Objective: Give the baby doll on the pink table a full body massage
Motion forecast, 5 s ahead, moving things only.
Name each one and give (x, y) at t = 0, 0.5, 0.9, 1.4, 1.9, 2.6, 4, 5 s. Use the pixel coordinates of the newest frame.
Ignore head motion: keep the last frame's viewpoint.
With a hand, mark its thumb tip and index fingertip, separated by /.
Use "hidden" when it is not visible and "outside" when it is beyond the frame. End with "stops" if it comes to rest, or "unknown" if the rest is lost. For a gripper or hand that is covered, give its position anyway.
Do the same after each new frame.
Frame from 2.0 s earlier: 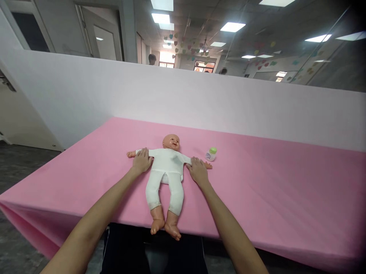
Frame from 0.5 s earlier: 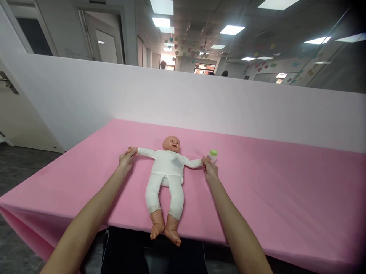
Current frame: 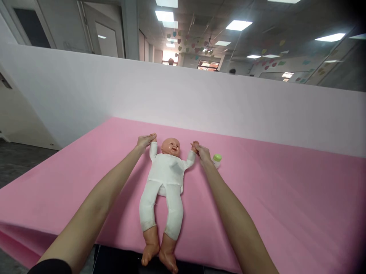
right hand: (193, 144)/(192, 145) (181, 150)/(183, 150) (190, 152)/(190, 151) (191, 190)/(184, 188) (189, 148)/(189, 150) (188, 148)/(187, 149) (184, 152)/(186, 154) (191, 190)/(185, 192)

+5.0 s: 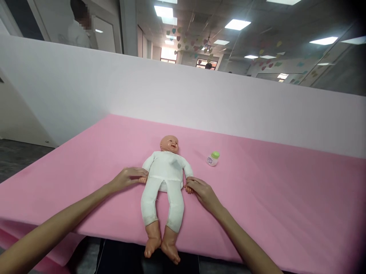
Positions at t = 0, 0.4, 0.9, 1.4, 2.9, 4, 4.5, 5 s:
left hand: (144, 181)/(149, 178) (153, 143)/(151, 141) (158, 144)/(154, 146) (151, 149)/(150, 145) (157, 139)/(154, 141) (139, 156)/(138, 151) (130, 154)/(126, 155) (137, 146)/(135, 142)
right hand: (192, 186)/(186, 188) (191, 153)/(190, 152) (184, 150)/(183, 155) (191, 154)/(190, 153) (186, 148)/(186, 152) (198, 169)/(199, 166) (209, 168)/(209, 169) (219, 164)/(217, 163)

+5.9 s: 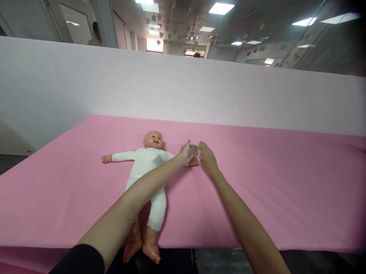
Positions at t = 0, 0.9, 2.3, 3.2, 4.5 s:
left hand: (189, 140)/(197, 144) (144, 139)/(163, 133) (155, 163)/(156, 152) (152, 179)/(154, 160) (149, 179)/(153, 163)
right hand: (201, 151)/(198, 142) (137, 155)/(147, 132) (148, 166)/(145, 154) (150, 173)/(150, 159) (153, 174)/(150, 161)

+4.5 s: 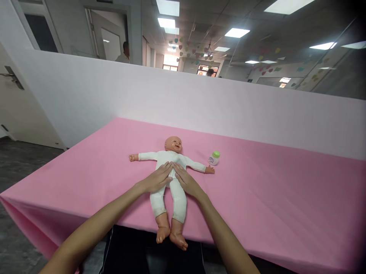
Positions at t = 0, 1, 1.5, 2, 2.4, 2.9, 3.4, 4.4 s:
left hand: (172, 178)/(174, 165) (168, 160)/(163, 153) (171, 175)/(171, 162) (176, 161)/(172, 153) (170, 159)/(164, 151) (171, 175)/(170, 163) (176, 161)/(172, 153) (152, 183)/(161, 173)
right hand: (175, 174)/(172, 163) (178, 164)/(181, 157) (175, 173)/(173, 163) (172, 162)/(171, 153) (178, 162)/(181, 156) (176, 174)/(173, 164) (172, 163)/(172, 153) (206, 167)/(213, 166)

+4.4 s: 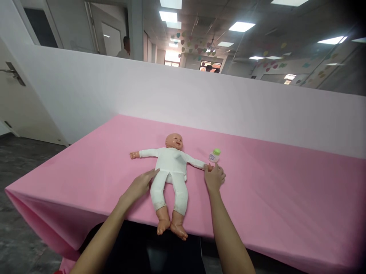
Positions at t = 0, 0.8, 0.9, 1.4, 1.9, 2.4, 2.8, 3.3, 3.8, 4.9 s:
left hand: (153, 178)/(162, 169) (166, 230)/(175, 220) (165, 230)/(173, 217) (143, 205)/(138, 193) (137, 190)/(136, 180) (159, 166)/(163, 160) (163, 170)/(167, 165) (129, 195)/(133, 190) (137, 177)/(141, 173) (131, 188)/(134, 182)
right hand: (206, 164)/(214, 163) (207, 160)/(205, 161) unknown

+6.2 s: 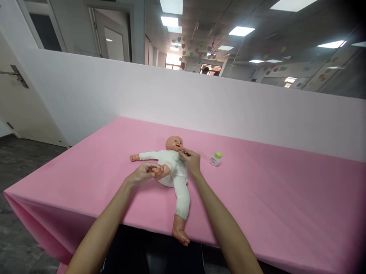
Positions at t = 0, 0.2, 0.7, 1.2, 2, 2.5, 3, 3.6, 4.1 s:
left hand: (157, 176)/(160, 173) (140, 188)/(143, 185) (133, 198)/(135, 195) (161, 175)/(165, 171) (133, 194)/(135, 193) (135, 191)/(136, 190) (163, 175)/(164, 174) (133, 203)/(135, 200) (140, 181)/(141, 181)
right hand: (181, 151)/(180, 148) (203, 148)/(205, 149) (208, 153)/(209, 156) (172, 152)/(170, 151) (205, 151)/(206, 154) (207, 151)/(207, 153) (171, 153)/(168, 151) (205, 149)/(207, 153) (202, 149)/(204, 150)

